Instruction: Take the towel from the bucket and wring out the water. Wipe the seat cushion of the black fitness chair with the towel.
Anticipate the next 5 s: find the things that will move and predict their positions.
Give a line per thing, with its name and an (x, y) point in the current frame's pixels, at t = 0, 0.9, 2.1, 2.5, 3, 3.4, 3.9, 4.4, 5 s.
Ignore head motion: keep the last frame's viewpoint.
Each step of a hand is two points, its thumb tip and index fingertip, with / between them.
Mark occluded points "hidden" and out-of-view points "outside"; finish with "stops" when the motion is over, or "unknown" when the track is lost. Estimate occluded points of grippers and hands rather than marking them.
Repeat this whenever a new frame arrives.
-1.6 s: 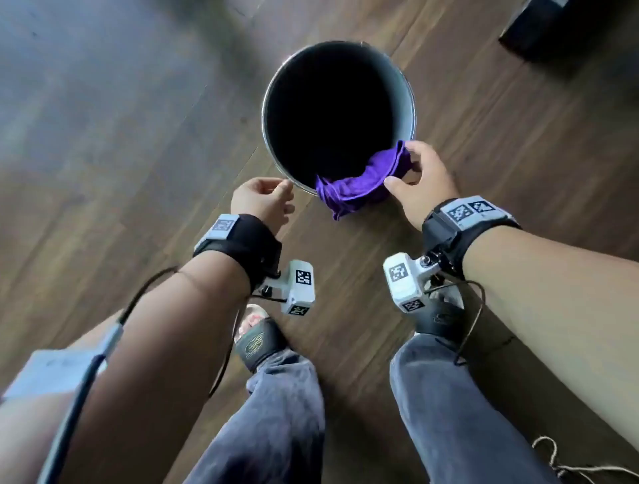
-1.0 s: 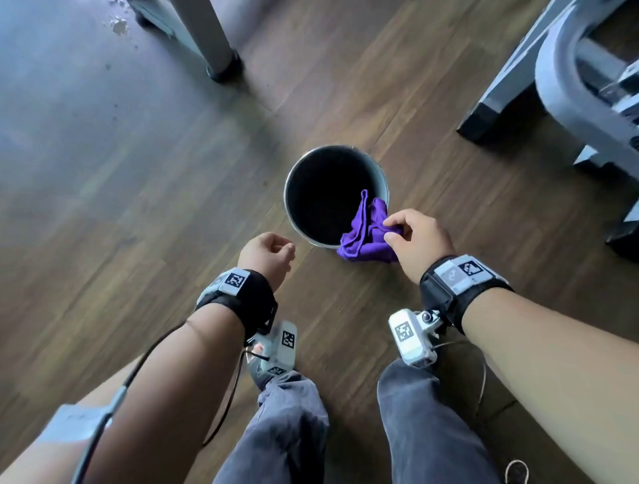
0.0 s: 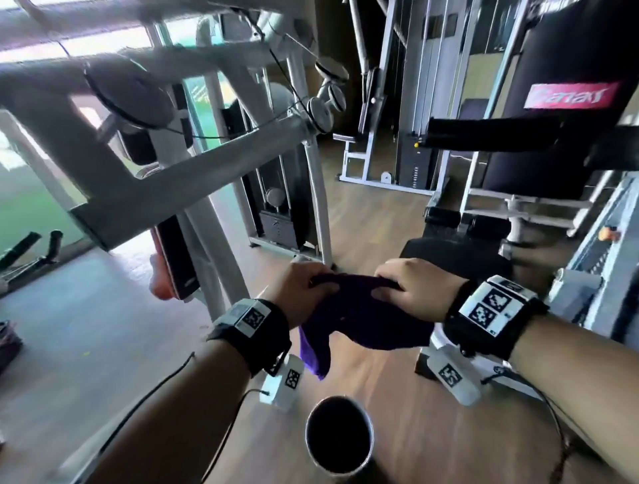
purple towel: (359, 315) (336, 353) hidden hidden hidden hidden hidden hidden hidden
left hand: (334, 287)/(335, 283) (344, 326)/(356, 321) unknown
right hand: (370, 292)/(378, 292) (351, 375)/(345, 346) unknown

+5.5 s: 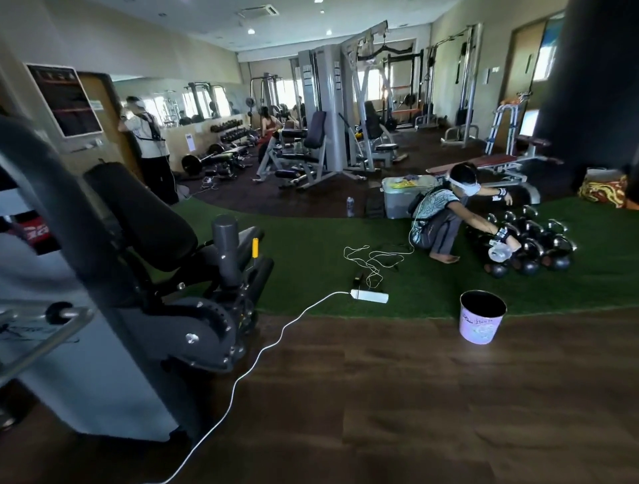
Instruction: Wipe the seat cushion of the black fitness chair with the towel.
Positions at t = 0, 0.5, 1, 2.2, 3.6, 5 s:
purple towel: hidden hidden hidden hidden (227, 263) (236, 249)

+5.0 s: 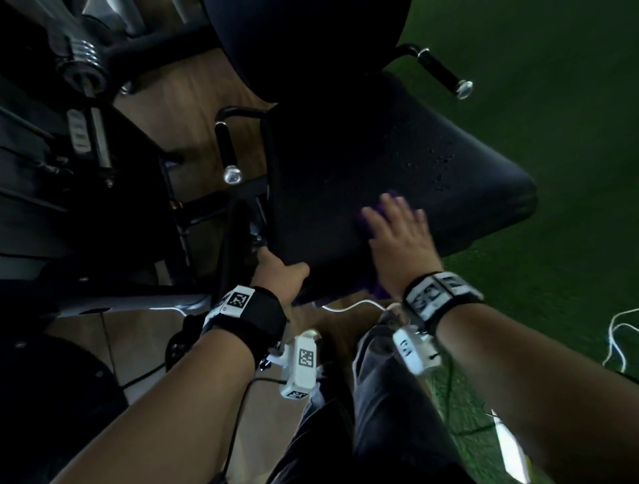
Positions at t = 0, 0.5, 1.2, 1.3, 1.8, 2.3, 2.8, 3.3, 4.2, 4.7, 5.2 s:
purple towel: (382, 230) (397, 216) (501, 183) (482, 202) (491, 212) (359, 216) (404, 180) (307, 233) (320, 174) (300, 157) (280, 147)
left hand: (306, 267)/(276, 253) (322, 272)/(263, 245) (311, 277)/(266, 247) (312, 277)/(269, 246) (312, 276)/(269, 247) (325, 276)/(268, 241) (304, 285)/(276, 253) (303, 283)/(289, 268) (326, 242)/(264, 222) stops
right hand: (375, 244)/(369, 209) (367, 235)/(365, 203) (497, 179)/(517, 159) (456, 205)/(479, 182) (477, 216)/(500, 190) (315, 230)/(316, 198) (398, 194)/(396, 163) (284, 249)/(261, 223) (310, 199)/(285, 178) (319, 198)/(286, 167) (289, 173)/(261, 153)

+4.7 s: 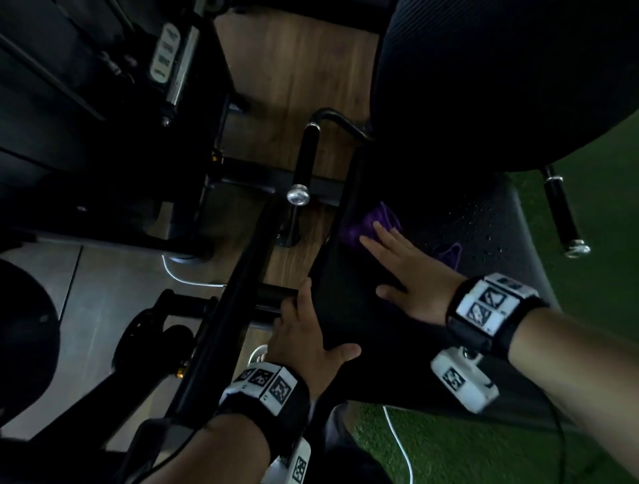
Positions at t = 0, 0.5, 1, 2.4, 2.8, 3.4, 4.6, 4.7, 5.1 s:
purple towel: (384, 234) (366, 201) (374, 262) (426, 308) (569, 332) (433, 348) (541, 414) (473, 389) (409, 367)
left hand: (357, 344)/(303, 275) (357, 344)/(304, 278) (357, 347)/(304, 277) (351, 343)/(306, 277) (347, 341)/(306, 278) (349, 341)/(306, 277) (329, 323)/(307, 279) (326, 329)/(310, 277) (301, 332)/(310, 285)
right hand: (377, 288)/(364, 235) (358, 232)/(342, 193) (363, 314)/(349, 262) (382, 340)/(387, 294) (541, 351)/(550, 314) (405, 393)/(407, 349) (475, 416)/(520, 397) (407, 408)/(448, 377) (374, 410)/(388, 372)

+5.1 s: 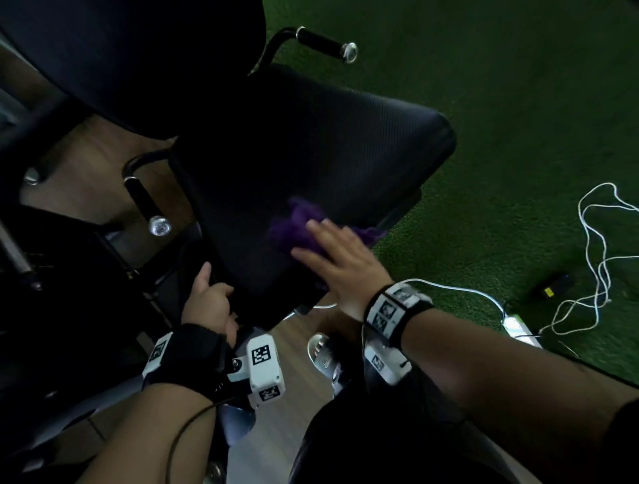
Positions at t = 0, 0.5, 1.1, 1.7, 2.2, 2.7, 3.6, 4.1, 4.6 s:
purple towel: (310, 229) (261, 271) (414, 97) (387, 86) (349, 99) hidden hidden hidden hidden
left hand: (232, 289)/(211, 260) (226, 309)/(226, 278) (263, 260)/(229, 271) (277, 277)/(206, 263) (288, 278)/(212, 259) unknown
right hand: (326, 276)/(300, 246) (272, 321)/(235, 301) (415, 122)/(412, 97) (379, 118)/(381, 86) (355, 142)/(334, 116) unknown

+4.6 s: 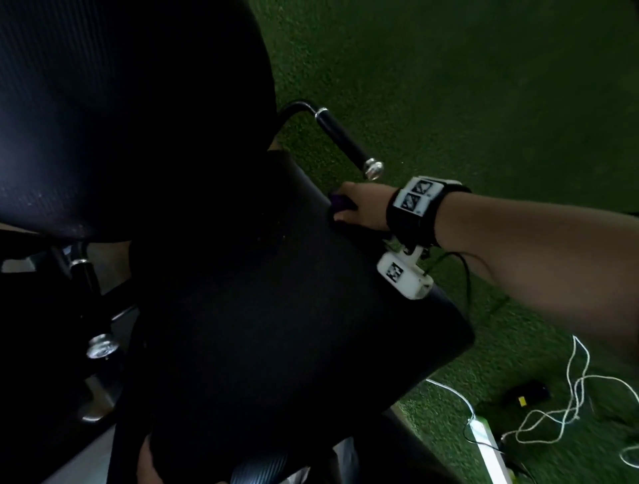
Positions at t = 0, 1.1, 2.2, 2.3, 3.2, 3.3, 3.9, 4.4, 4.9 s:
purple towel: hidden hidden (272, 357) (233, 378) (184, 342) (165, 353) (274, 211) (167, 262) (236, 201)

